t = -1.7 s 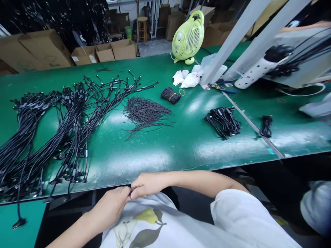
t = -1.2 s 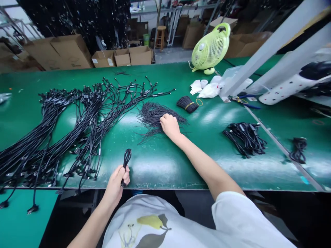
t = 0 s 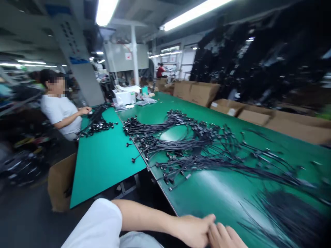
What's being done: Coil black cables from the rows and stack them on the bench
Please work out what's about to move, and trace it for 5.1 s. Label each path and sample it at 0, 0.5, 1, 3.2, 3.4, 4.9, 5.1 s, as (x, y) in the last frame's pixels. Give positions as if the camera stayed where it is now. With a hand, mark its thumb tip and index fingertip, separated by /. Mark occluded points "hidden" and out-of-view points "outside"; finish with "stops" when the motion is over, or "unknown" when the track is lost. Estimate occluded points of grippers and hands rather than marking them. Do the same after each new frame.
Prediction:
black cable with plug: hidden hidden hidden hidden hidden (202, 123) (206, 136)

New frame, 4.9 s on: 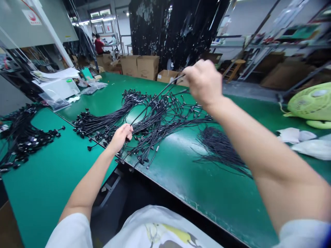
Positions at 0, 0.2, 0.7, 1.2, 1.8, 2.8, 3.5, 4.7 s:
black cable with plug: (154, 99) (160, 111) (181, 153) (181, 153) (166, 131) (187, 176) (202, 199) (211, 180)
left hand: (132, 127)/(133, 131) (127, 130)/(129, 131) (182, 161)/(182, 165) (170, 153)/(179, 155) (156, 146)/(163, 137) (192, 183)/(187, 187) (205, 211)/(202, 215) (210, 187)/(205, 195)
right hand: (185, 77)/(183, 79) (199, 103)/(200, 105) (187, 165)/(191, 166) (215, 168)/(205, 164) (217, 164)/(209, 159) (199, 169)/(185, 167) (201, 175)/(192, 178) (215, 177)/(208, 174)

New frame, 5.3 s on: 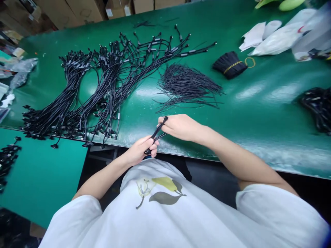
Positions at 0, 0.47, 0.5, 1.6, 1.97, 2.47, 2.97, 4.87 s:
black cable with plug: (156, 135) (142, 125) (140, 124) (142, 124) (152, 154) (157, 147) (152, 130) (157, 130)
black twist tie: hidden hidden hidden hidden hidden hidden (215, 85) (160, 130)
left hand: (156, 139)/(158, 144) (144, 124)/(146, 131) (142, 123)/(144, 130) (142, 127)/(146, 132) (155, 149)/(151, 159) (157, 146)/(154, 151) (153, 132)/(154, 138) (165, 134)/(167, 134)
right hand: (161, 125)/(159, 124) (170, 132)/(167, 117) (164, 135)/(161, 121) (143, 142)/(145, 136) (152, 159)/(157, 150) (160, 144)/(163, 141) (218, 84)/(216, 87) (165, 140)/(165, 138)

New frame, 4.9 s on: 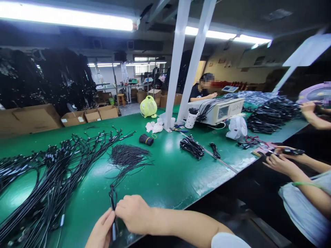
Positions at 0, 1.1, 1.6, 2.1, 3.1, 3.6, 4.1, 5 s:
black cable with plug: (113, 210) (128, 226) (155, 181) (198, 150) (198, 150) (198, 150) (198, 150) hidden
black twist tie: (114, 209) (131, 218) hidden hidden hidden hidden hidden hidden
smartphone in a light case: hidden hidden hidden hidden hidden hidden (192, 241) (138, 221)
left hand: (115, 209)/(121, 209) (129, 202)/(134, 210) (145, 195)/(144, 192) (154, 207)/(154, 203) (157, 203)/(155, 202) (155, 202)/(153, 201) (173, 238)/(185, 231) (124, 221)/(140, 215)
right hand: (121, 218)/(121, 217) (136, 221)/(138, 209) (164, 180)/(163, 177) (211, 162)/(206, 160) unknown

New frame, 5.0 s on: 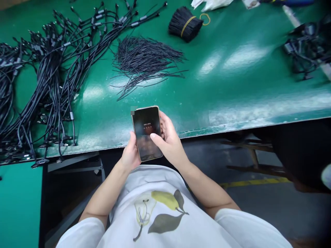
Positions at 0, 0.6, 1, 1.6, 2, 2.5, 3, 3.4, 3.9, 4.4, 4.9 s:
right hand: (151, 133)/(157, 110) (148, 134)/(156, 110) (155, 130)/(156, 110) (160, 129)/(157, 112) (153, 142)/(156, 112) (156, 139)/(156, 112) (157, 132)/(156, 115) (157, 121)/(150, 110) (156, 125)/(152, 111) stops

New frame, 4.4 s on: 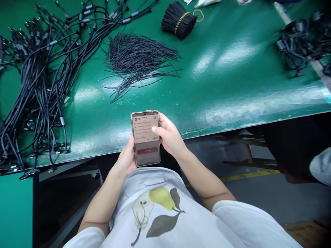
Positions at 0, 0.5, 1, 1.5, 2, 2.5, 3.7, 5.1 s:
right hand: (152, 128)/(148, 114) (152, 127)/(147, 113) (154, 131)/(148, 110) (158, 140)/(150, 109) (154, 140)/(149, 108) (154, 140)/(149, 109) (156, 127)/(149, 110) (155, 129)/(149, 110)

